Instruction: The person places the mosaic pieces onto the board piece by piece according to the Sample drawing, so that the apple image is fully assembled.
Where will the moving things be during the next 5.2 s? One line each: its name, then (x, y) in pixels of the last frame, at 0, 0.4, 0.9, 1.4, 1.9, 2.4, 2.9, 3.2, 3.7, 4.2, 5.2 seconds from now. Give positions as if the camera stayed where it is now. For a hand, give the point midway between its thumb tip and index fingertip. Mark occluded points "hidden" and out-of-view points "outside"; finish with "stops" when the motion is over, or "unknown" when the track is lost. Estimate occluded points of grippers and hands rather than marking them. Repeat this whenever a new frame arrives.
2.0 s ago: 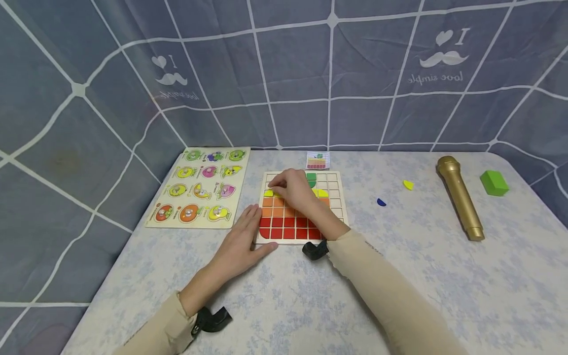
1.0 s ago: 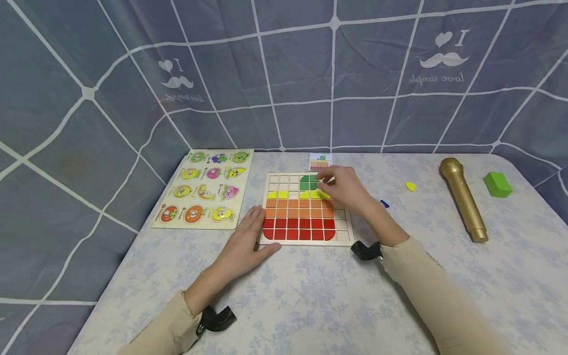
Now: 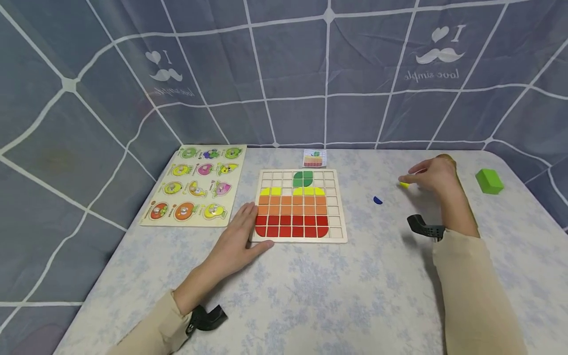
small yellow mosaic piece: (403, 184) (398, 182) (396, 176) (384, 172) (363, 179) (330, 181) (292, 187) (286, 190) stops
right hand: (404, 176) (397, 183) (397, 176) (386, 170) (366, 175) (331, 177) (292, 183) (289, 186) (282, 189) (300, 186) (373, 196)

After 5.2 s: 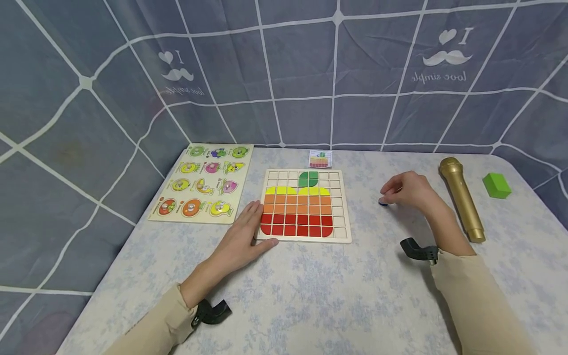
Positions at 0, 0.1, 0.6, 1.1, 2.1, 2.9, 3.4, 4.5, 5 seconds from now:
small blue mosaic piece: (382, 202) (383, 202) (378, 199) (374, 196) (360, 184) (312, 178) (290, 180) stops
right hand: (379, 197) (379, 199) (375, 201) (371, 200) (358, 186) (313, 179) (290, 180) (313, 177) (365, 182)

